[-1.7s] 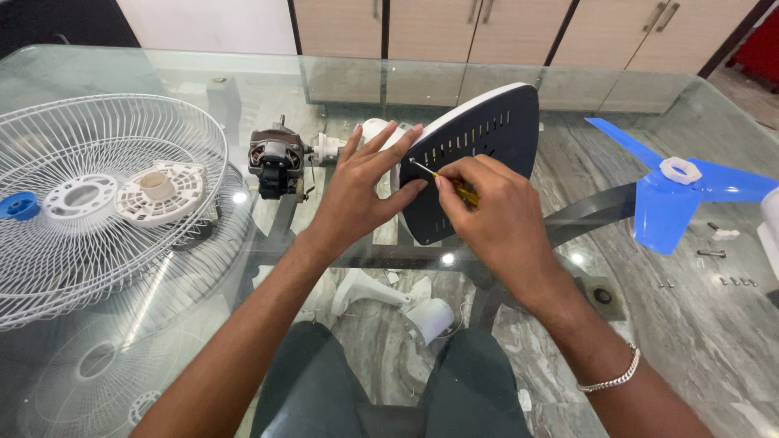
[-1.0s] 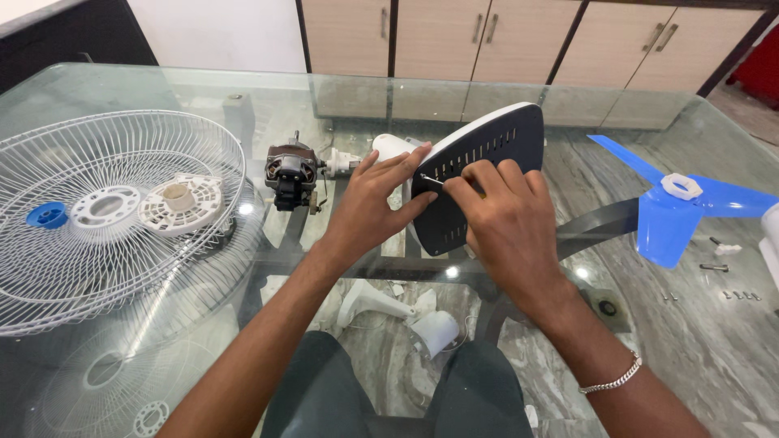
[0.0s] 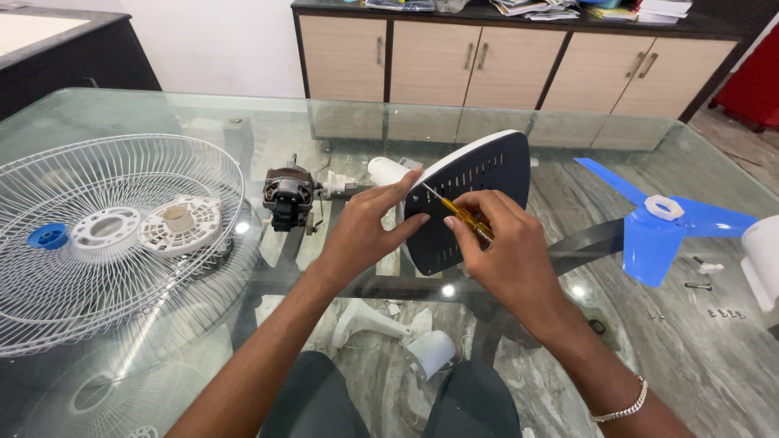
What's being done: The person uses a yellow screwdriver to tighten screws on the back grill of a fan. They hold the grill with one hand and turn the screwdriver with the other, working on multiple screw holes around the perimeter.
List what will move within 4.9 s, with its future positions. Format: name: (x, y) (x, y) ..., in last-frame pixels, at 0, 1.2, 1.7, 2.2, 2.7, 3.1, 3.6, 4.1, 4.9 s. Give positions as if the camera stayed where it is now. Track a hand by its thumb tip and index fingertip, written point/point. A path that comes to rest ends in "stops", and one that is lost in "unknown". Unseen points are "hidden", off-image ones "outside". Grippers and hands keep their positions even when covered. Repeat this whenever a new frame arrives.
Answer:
yellow screwdriver: (463, 215) (454, 222) (456, 212) (483, 227) (460, 228) (462, 229) (453, 208) (465, 212) (458, 225)
right hand: (450, 221)/(458, 205) (446, 224)/(450, 217) (460, 216)/(463, 219) (468, 232)/(477, 219) (445, 225)/(450, 217) (444, 223)/(451, 222) (453, 212)/(453, 216) (455, 214)/(464, 207) (441, 217)/(449, 214)

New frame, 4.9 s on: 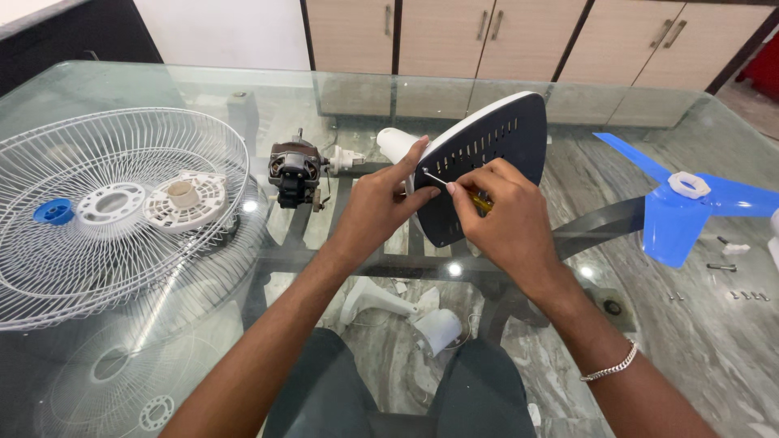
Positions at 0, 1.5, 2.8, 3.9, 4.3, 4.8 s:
yellow screwdriver: (470, 197) (463, 184) (463, 183) (519, 203) (517, 247) (530, 277)
right hand: (453, 188)/(460, 185) (447, 187)/(455, 178) (450, 183)/(455, 177) (501, 206)/(510, 195) (510, 253)/(515, 247) (492, 215)/(501, 199)

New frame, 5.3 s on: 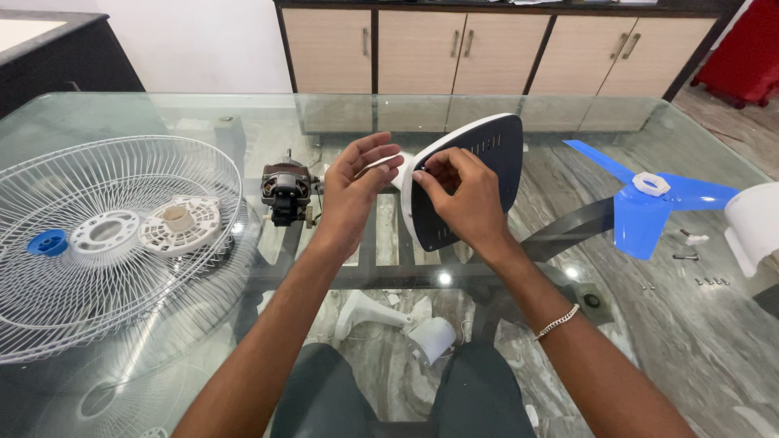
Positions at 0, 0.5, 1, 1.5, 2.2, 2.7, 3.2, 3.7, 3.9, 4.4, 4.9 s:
small metal screw: (410, 172) (413, 177) (426, 164) (416, 176) (463, 188) (596, 219) (642, 274) (648, 283) (649, 283) (652, 283) (655, 282)
left hand: (384, 167)/(388, 136) (409, 182)/(412, 154) (413, 170)/(411, 145) (411, 166)/(413, 167) (439, 186)/(436, 164) (448, 207)/(453, 172) (441, 209)/(438, 156) (442, 214)/(440, 157) (441, 213)/(439, 155) (434, 204)/(425, 143) (427, 199)/(391, 139)
right hand: (417, 175)/(427, 168) (417, 177)/(418, 167) (443, 163)/(439, 158) (422, 184)/(421, 166) (468, 198)/(472, 187) (598, 226)/(602, 217) (638, 277)/(645, 271) (648, 287)/(656, 286) (650, 285)/(657, 284) (603, 231)/(608, 221) (482, 177)/(485, 165)

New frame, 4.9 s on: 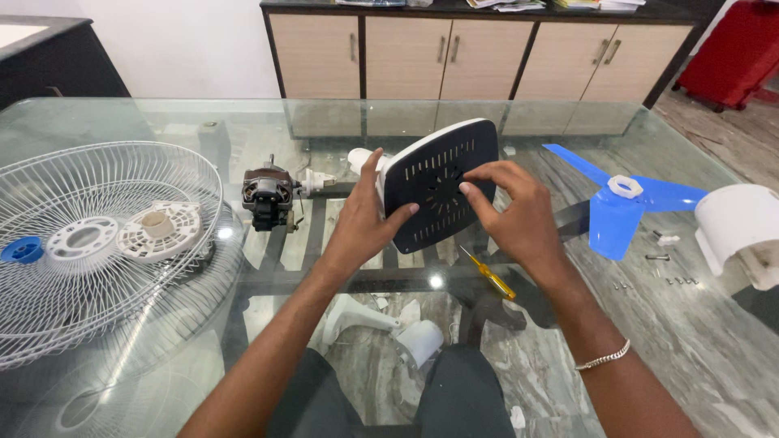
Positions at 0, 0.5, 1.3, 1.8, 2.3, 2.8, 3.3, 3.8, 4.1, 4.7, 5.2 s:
yellow screwdriver: (489, 275) (489, 277) (483, 154) (486, 170) (446, 148) (420, 151) (433, 169) (438, 161) (432, 173) (427, 174) (410, 167)
fan base with dark slotted plate: (441, 185) (436, 190) (426, 210) (435, 205) (431, 210) (429, 211) (429, 211) (438, 212) (436, 213) (437, 206) (434, 203)
left hand: (413, 208)/(377, 149) (399, 197)/(375, 155) (412, 155)/(413, 126) (393, 202)/(375, 160) (385, 205)/(367, 160) (377, 199)/(367, 142) (386, 195)/(370, 140) (401, 198)/(383, 142) (402, 202)/(381, 140) (406, 190)/(383, 135) (401, 192)/(378, 143)
right hand: (465, 188)/(469, 175) (480, 282)/(501, 257) (449, 167)/(479, 121) (458, 177)/(471, 151) (425, 157)/(432, 122) (398, 169)/(402, 125) (426, 187)/(436, 174) (430, 167)/(436, 148) (424, 178)/(427, 162) (417, 176)/(424, 162) (411, 172)/(410, 173)

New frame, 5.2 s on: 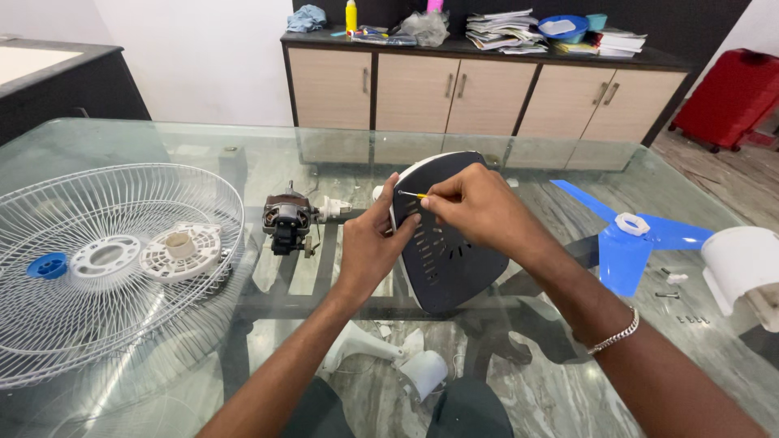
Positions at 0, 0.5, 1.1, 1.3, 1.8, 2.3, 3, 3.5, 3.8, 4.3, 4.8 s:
yellow screwdriver: (428, 198) (426, 199) (446, 214) (444, 217) (444, 216) (443, 214) (426, 206) (450, 209) (444, 219) (438, 217) (431, 208)
right hand: (428, 201)/(426, 202) (447, 212)/(435, 197) (437, 215)/(439, 199) (433, 219)/(434, 204) (434, 217)/(432, 204) (433, 214)/(434, 204) (447, 219)/(452, 215) (438, 212)/(442, 197) (429, 221)/(435, 205) (426, 220)/(429, 206) (427, 214)/(429, 211)

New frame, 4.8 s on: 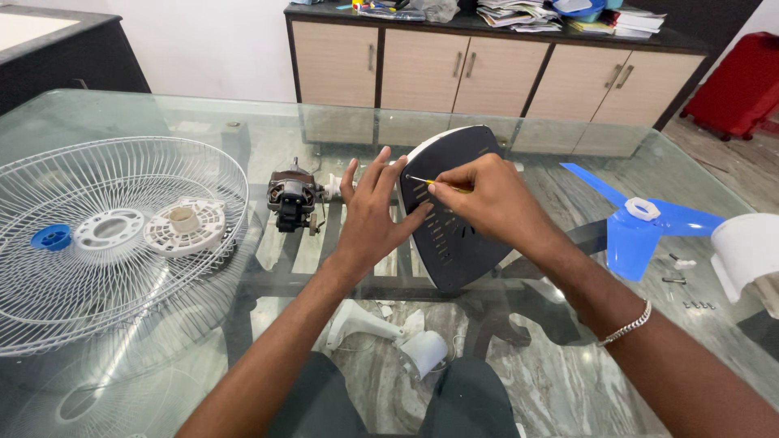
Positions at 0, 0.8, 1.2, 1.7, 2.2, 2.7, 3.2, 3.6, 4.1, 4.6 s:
yellow screwdriver: (443, 185) (431, 179) (455, 161) (475, 184) (488, 180) (464, 190) (443, 177) (438, 178) (433, 182) (421, 173)
fan base with dark slotted plate: (456, 208) (456, 204) (456, 201) (460, 201) (442, 209) (437, 216) (446, 215) stops
left hand: (428, 210)/(403, 159) (426, 209)/(397, 160) (426, 210)/(402, 157) (426, 211)/(402, 159) (398, 214)/(377, 165) (394, 204)/(382, 156) (399, 205)/(389, 149) (400, 203)/(390, 147) (402, 201)/(387, 147) (408, 202)/(390, 149)
right hand: (439, 190)/(441, 188) (455, 190)/(433, 170) (454, 166)/(453, 153) (467, 187)/(465, 170) (478, 181)/(480, 173) (447, 195)/(445, 174) (424, 173)/(428, 163) (422, 174)/(425, 165) (415, 180)/(418, 165) (437, 185)/(420, 174)

